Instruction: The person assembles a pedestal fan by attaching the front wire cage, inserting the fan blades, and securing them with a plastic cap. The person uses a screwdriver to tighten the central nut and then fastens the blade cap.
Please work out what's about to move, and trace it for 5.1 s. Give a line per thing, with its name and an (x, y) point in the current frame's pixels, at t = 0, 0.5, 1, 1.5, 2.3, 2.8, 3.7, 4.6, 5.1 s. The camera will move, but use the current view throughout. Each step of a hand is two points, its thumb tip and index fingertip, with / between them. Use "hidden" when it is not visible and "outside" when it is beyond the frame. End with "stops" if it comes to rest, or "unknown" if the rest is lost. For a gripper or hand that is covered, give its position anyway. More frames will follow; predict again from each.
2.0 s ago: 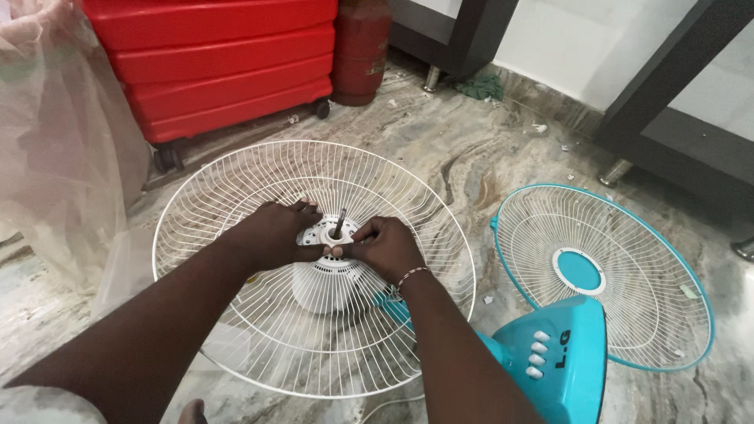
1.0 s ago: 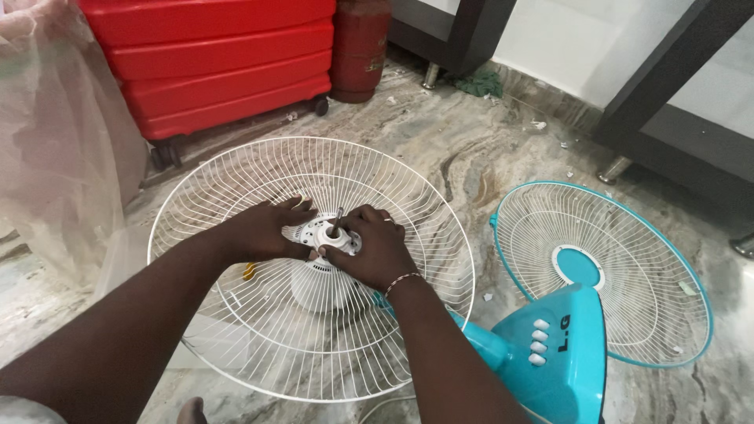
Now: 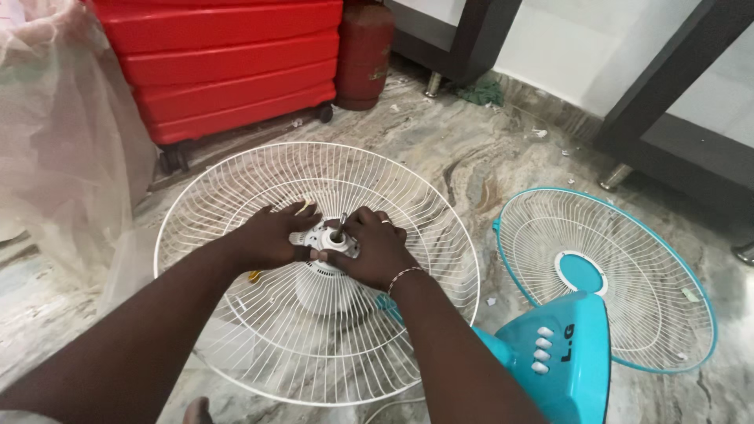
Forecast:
teal fan body with white rear wire cage: (372, 299) (371, 300) (373, 300) (374, 291) (379, 295) (373, 296) (390, 324) (409, 320) (395, 303)
translucent three-blade fan propeller: (159, 303) (159, 303) (159, 303) (159, 306) (158, 311) (126, 306) outside (343, 170) (367, 213)
white plastic cage lock nut: (337, 239) (336, 238) (335, 237) (336, 234) hidden hidden hidden (352, 257) hidden
left hand: (321, 258)/(317, 215) (325, 255)/(317, 212) (326, 254)/(318, 211) (314, 249)/(313, 220) (185, 310)/(169, 302) (128, 282)/(131, 281) outside (321, 160)/(333, 148) (345, 218)/(355, 210)
right hand: (319, 260)/(340, 234) (331, 257)/(340, 236) (332, 254)/(344, 233) (333, 257)/(350, 215) (277, 262)/(291, 217) (291, 262)/(301, 224) (325, 257)/(343, 206) (412, 197)/(446, 154) (402, 203)/(408, 178)

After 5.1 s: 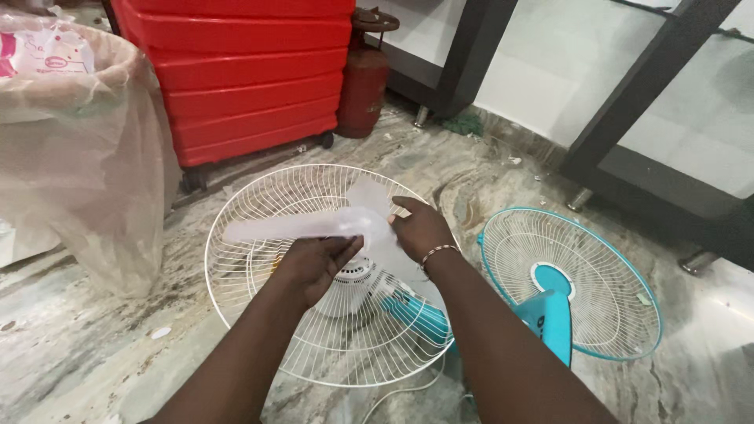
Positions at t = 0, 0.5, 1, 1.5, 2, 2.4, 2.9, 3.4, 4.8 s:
translucent three-blade fan propeller: (363, 224) (368, 225) (364, 225) (362, 229) (360, 226) (355, 230) (352, 236) (347, 235) (358, 228)
left hand: (344, 230)/(351, 224) (346, 250)/(348, 233) (352, 256)/(352, 238) (335, 237)/(345, 235) (346, 223)/(351, 229) (344, 224)/(344, 235) (340, 232)/(333, 240) (334, 230)/(331, 229) (331, 242)/(342, 236)
right hand: (389, 219)/(394, 200) (392, 225)/(386, 220) (385, 226)/(377, 217) (379, 228)/(377, 214) (379, 234)/(376, 226) (360, 232)/(373, 224) (347, 242)/(355, 219) (345, 250)/(353, 223) (373, 232)/(371, 219)

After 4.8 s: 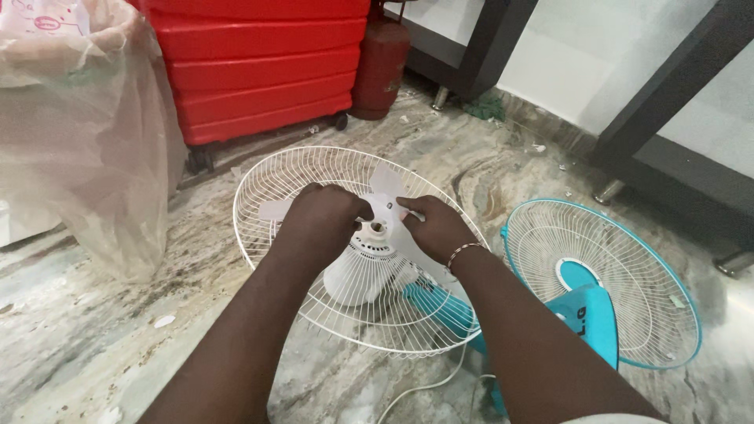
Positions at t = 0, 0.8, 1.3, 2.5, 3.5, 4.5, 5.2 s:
teal fan body with white rear wire cage: (405, 289) (410, 290) (405, 289) (402, 267) (400, 285) (414, 283) (413, 284)
translucent three-blade fan propeller: (384, 211) (381, 213) (385, 213) (381, 193) (375, 211) (381, 212) (375, 207)
left hand: (355, 226)/(367, 220) (367, 242)/(346, 234) (340, 241)/(360, 231) (372, 198)/(357, 159) (367, 216)/(360, 207) (368, 230)/(366, 202) (379, 218)/(365, 203)
right hand: (401, 216)/(398, 201) (413, 224)/(388, 200) (399, 247)/(382, 198) (425, 221)/(400, 184) (376, 210)/(375, 202) (381, 229)/(382, 205) (382, 216)/(378, 199)

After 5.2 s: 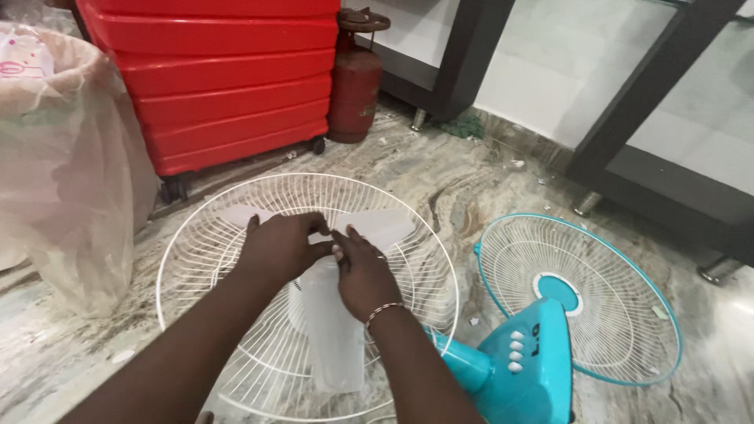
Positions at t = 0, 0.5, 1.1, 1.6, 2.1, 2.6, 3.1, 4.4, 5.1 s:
teal fan body with white rear wire cage: (371, 320) (366, 319) (379, 302) (363, 265) (360, 263) (364, 271) (374, 262) stops
translucent three-blade fan propeller: (325, 241) (333, 247) (317, 243) (311, 233) (315, 234) (323, 245) (321, 231) stops
white plastic blade cap: hidden hidden outside outside outside outside outside outside (524, 343)
left hand: (333, 252)/(320, 236) (330, 242)/(327, 241) (317, 233)/(308, 230) (313, 221)/(301, 217) (321, 222)/(303, 213) (348, 261)/(348, 233) (524, 366)/(523, 350) (521, 415)/(518, 405) (515, 342)/(509, 329)
right hand: (337, 250)/(335, 231) (352, 283)/(357, 249) (503, 291)/(552, 246) (476, 208)/(493, 186) (479, 279)/(496, 243) (517, 378)/(529, 338) (524, 392)/(533, 357) (519, 406)/(523, 406) (512, 335)/(513, 336)

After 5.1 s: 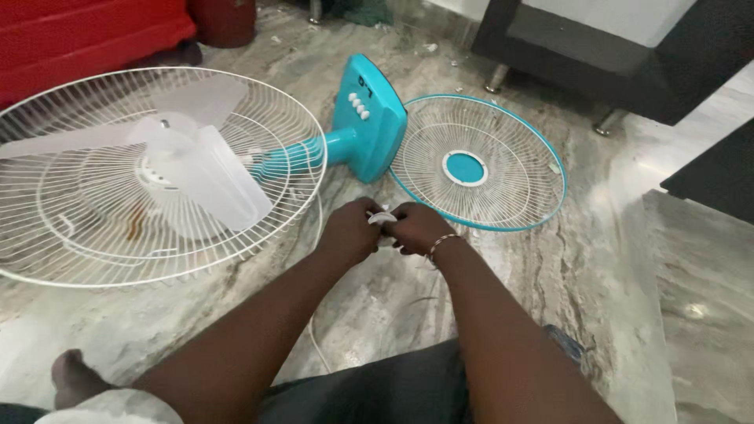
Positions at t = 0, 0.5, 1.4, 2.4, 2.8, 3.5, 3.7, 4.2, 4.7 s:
teal fan body with white rear wire cage: (247, 168) (247, 168) (251, 187) (249, 186) (244, 182) stops
translucent three-blade fan propeller: (167, 133) (167, 133) (157, 152) (155, 152) (148, 151) (151, 148) (153, 148) (153, 146) (157, 142)
white plastic blade cap: (383, 224) (257, 118) (113, 137) (117, 138) (116, 135) (126, 135) (125, 130) (125, 127) (127, 112)
left hand: (384, 228)/(380, 218) (262, 122)/(263, 100) (169, 178)/(142, 139) (174, 183)/(145, 140) (172, 182)/(139, 139) (173, 180)/(138, 134) (172, 180)/(140, 131) stops
right hand: (382, 223)/(387, 225) (269, 123)/(262, 99) (139, 162)/(130, 126) (139, 153)/(141, 131) (145, 160)/(141, 130) (163, 159)/(142, 123) (145, 152)/(144, 121) (158, 128)/(158, 118) (161, 114)/(161, 108)

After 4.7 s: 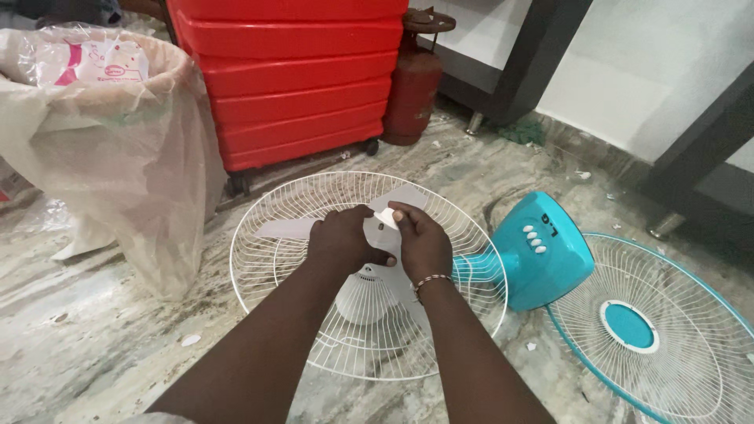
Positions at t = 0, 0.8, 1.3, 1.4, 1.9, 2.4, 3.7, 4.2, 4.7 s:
right hand: (397, 215)/(393, 208) (395, 220)/(389, 210) (395, 202)/(393, 208) (398, 204)/(396, 208) (379, 221)/(379, 209) (372, 221)/(392, 214) (372, 237)/(388, 214) (369, 238)/(399, 193) (376, 218)/(406, 193)

